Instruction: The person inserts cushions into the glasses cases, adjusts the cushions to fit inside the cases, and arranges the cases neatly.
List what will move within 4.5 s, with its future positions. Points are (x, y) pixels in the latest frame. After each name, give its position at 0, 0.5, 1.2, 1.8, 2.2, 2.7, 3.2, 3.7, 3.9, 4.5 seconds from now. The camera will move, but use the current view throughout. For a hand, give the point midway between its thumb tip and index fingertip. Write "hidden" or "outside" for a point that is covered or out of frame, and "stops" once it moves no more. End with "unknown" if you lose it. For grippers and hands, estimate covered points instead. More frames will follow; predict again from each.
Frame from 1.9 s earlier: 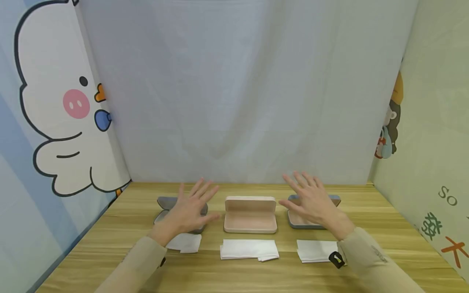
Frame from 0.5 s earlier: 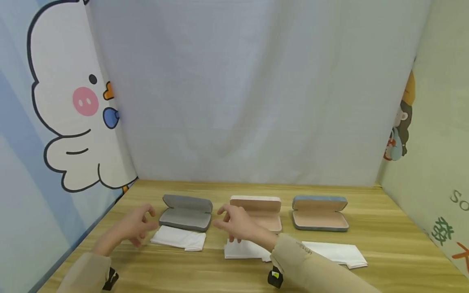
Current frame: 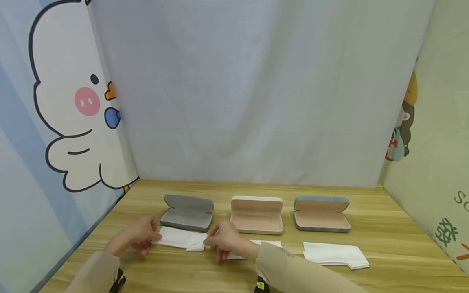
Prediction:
folded white tissue cushion: (181, 238) (181, 239) (179, 236) (181, 222) (183, 218) (184, 216) stops
left hand: (161, 230) (161, 234) (162, 229) (163, 216) (163, 212) (165, 210) (167, 209) (168, 211) (168, 211) (166, 215)
right hand: (207, 234) (204, 241) (203, 239) (203, 222) (204, 219) stops

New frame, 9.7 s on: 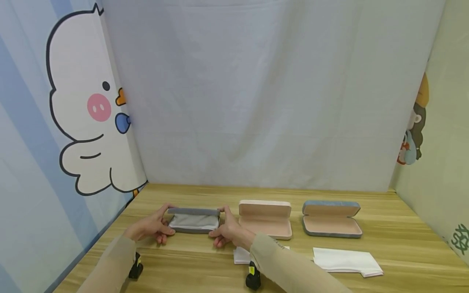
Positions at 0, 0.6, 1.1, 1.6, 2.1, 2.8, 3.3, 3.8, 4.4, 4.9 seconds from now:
left hand: (178, 215) (178, 215) (177, 215) (177, 213) (187, 203) (207, 211) (215, 216) (224, 221) (228, 226) (233, 236)
right hand: (212, 218) (212, 217) (211, 218) (213, 214) (217, 210) (230, 215) (244, 219) (260, 219) (274, 223) (283, 231)

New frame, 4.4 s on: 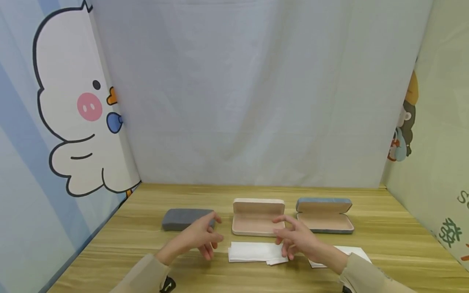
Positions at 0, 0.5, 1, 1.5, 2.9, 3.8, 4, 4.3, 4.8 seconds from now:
folded white tissue cushion: (257, 252) (257, 252) (257, 252) (258, 252) (258, 249) (259, 243) (259, 242) (259, 240) (258, 233)
left hand: (222, 225) (227, 235) (230, 242) (231, 242) (231, 245) (233, 241) (233, 239) (233, 238) (234, 231)
right hand: (268, 221) (277, 228) (277, 237) (276, 242) (275, 242) (278, 237) (278, 237) (278, 235) (277, 229)

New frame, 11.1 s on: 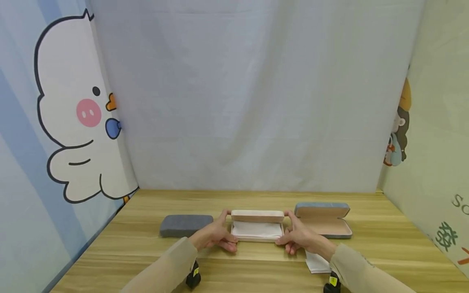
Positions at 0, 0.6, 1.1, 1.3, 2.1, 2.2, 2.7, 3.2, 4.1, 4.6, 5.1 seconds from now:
left hand: (234, 222) (235, 222) (234, 222) (234, 222) (234, 221) (234, 221) (234, 222) (241, 222) (292, 243) (304, 251) (304, 250)
right hand: (273, 223) (273, 224) (272, 223) (272, 223) (272, 223) (271, 223) (272, 223) (279, 216) (322, 224) (345, 240) (352, 251)

